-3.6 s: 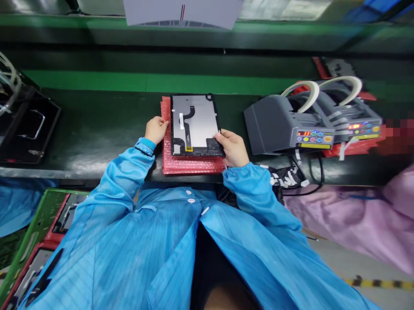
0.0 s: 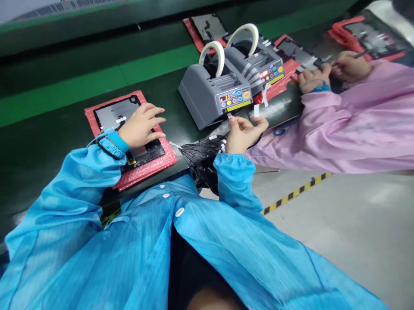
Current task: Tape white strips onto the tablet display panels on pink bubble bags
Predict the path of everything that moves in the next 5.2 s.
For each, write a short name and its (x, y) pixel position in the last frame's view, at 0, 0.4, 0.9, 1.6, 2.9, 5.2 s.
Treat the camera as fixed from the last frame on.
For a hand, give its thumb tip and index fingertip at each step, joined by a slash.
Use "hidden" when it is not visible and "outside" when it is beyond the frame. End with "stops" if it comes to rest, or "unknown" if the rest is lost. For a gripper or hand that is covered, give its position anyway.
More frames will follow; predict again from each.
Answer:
tablet display panel on pink bubble bag: (210, 28) (210, 28) (210, 28) (210, 28) (210, 28) (137, 113)
white tape strip: (256, 110) (185, 101) (165, 100) (157, 107) (149, 123) hidden
white tape strip: (230, 116) (172, 126) (155, 123) (152, 128) (151, 130) hidden
left hand: (167, 136)/(166, 124) (176, 125)/(167, 126) (155, 121)/(148, 128) (149, 128)/(146, 132) (146, 122)/(142, 128) unknown
right hand: (238, 115)/(250, 118) (171, 127)/(187, 109) (153, 122)/(166, 107) (149, 126)/(158, 112) (148, 122)/(155, 124) (154, 118)/(154, 120)

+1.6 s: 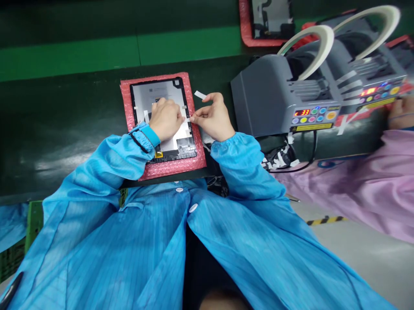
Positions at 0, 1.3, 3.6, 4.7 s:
tablet display panel on pink bubble bag: (271, 17) (271, 17) (173, 100) (163, 124)
white tape strip: (201, 96) (185, 113) hidden hidden
right hand: (184, 116)/(199, 101) (185, 111)/(191, 116) (195, 109)/(196, 112) (222, 139)/(224, 151)

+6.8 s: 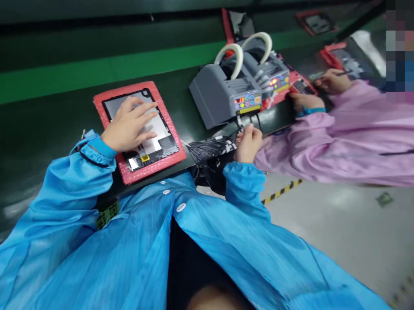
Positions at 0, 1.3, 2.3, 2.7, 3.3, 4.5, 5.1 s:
white tape strip: (240, 121) (235, 97) (174, 99) (172, 100) (171, 107) (162, 119) (163, 119)
white tape strip: hidden (205, 120) (166, 123) stops
left hand: (158, 135)/(161, 116) (202, 121)/(195, 119) (161, 120)/(160, 123) (161, 122)/(161, 124) (160, 107)/(156, 111) (157, 119)/(155, 123) (157, 118)/(156, 123)
right hand: (255, 119)/(244, 132) (207, 119)/(224, 109) (164, 120)/(178, 107) (164, 119)/(174, 107) (168, 111)/(176, 112) (164, 120)/(167, 122) (162, 117)/(167, 119)

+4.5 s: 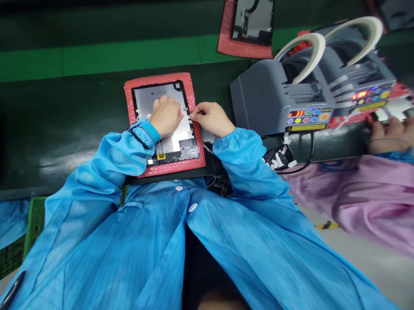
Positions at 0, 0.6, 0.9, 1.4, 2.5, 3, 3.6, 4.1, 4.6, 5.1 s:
tablet display panel on pink bubble bag: (253, 20) (253, 20) (253, 20) (253, 20) (253, 20) (201, 34) (138, 51) (166, 110) (162, 124) (166, 122)
left hand: (181, 114)/(178, 118) (181, 114)/(179, 118) (185, 114)/(183, 116) (179, 111)/(178, 116) (184, 117)/(178, 106) (127, 91)/(122, 91) (139, 42)/(142, 61) (148, 109)/(144, 113) (134, 123)/(134, 130) (140, 113)/(142, 112)
right hand: (189, 117)/(192, 119) (187, 114)/(193, 116) (182, 112)/(193, 115) (184, 113)/(191, 116) (213, 80)/(213, 81) unknown

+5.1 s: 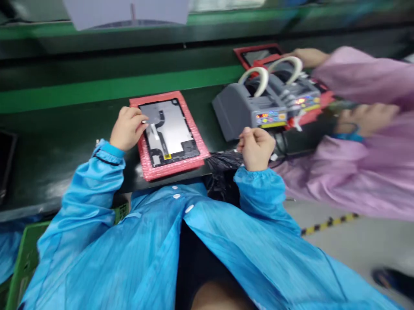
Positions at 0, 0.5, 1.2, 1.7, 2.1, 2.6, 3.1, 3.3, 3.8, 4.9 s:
white tape strip: (264, 136) (268, 134) (162, 119) stops
white tape strip: hidden hidden hidden hidden (262, 135) (282, 136) (292, 132) (299, 131) (227, 102) (199, 109)
white tape strip: hidden hidden hidden hidden hidden hidden (262, 135) (261, 135) (203, 124) (189, 130)
left hand: (147, 126)/(148, 125) (162, 139)/(164, 127) (165, 132)/(160, 124) (164, 141)/(163, 126) (171, 135)/(174, 115) (199, 153)/(196, 147) (208, 138)/(205, 131) (213, 126)/(208, 124) (204, 120)/(194, 125) (186, 128)/(181, 130)
right hand: (242, 127)/(238, 140) (263, 134)/(263, 141) (162, 118)/(167, 120) (166, 118)/(177, 112) (279, 135)/(270, 151) (283, 137)/(274, 145) (273, 132)/(282, 139) (262, 134)/(283, 138) (205, 120)/(226, 112) (188, 126)/(201, 115)

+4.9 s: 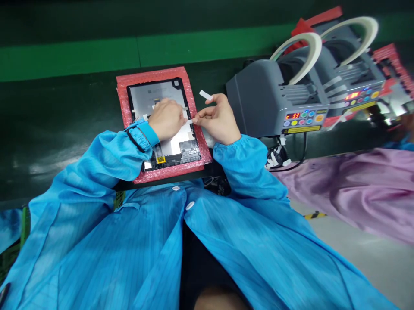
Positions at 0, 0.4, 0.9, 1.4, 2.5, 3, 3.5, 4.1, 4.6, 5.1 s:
tablet display panel on pink bubble bag: (162, 123) (162, 123) (162, 123) (162, 123) (163, 127) (141, 126) (119, 124) (121, 105) (114, 36) (95, 21)
white tape strip: (206, 95) (201, 98) (191, 112) (186, 114) stops
left hand: (186, 120)/(179, 122) (185, 121)/(178, 116) (189, 106)/(183, 112) (181, 111)/(177, 117) unknown
right hand: (188, 118)/(207, 105) (187, 119)/(203, 106) (192, 109)/(200, 114) (183, 110)/(190, 116) (184, 119)/(178, 120) unknown

